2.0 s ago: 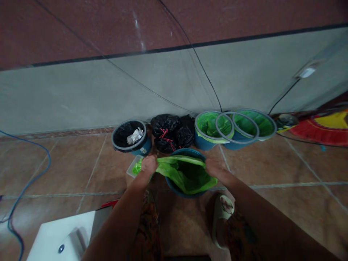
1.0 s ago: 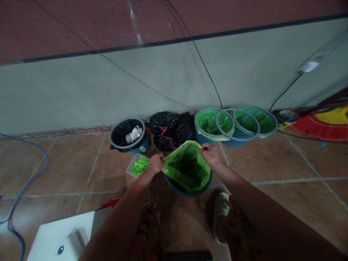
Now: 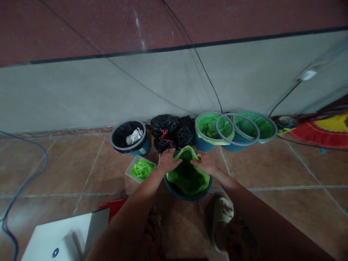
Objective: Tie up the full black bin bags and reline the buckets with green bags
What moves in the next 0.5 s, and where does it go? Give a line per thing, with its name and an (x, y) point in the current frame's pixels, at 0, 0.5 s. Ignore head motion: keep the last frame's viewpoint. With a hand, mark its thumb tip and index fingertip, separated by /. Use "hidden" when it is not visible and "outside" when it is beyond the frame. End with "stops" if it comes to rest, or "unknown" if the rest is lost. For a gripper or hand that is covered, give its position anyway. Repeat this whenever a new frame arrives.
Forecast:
left hand: (179, 161)/(174, 150) (181, 159)/(180, 158)

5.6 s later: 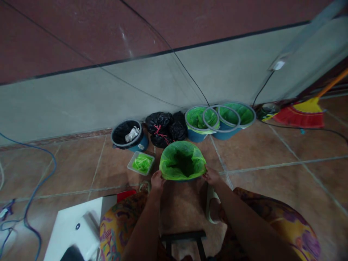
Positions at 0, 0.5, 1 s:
left hand: (163, 171)/(162, 172) (171, 179)/(168, 179) (171, 181)/(169, 182)
right hand: (203, 162)/(204, 168) (203, 169)/(203, 171) (199, 172)/(202, 177)

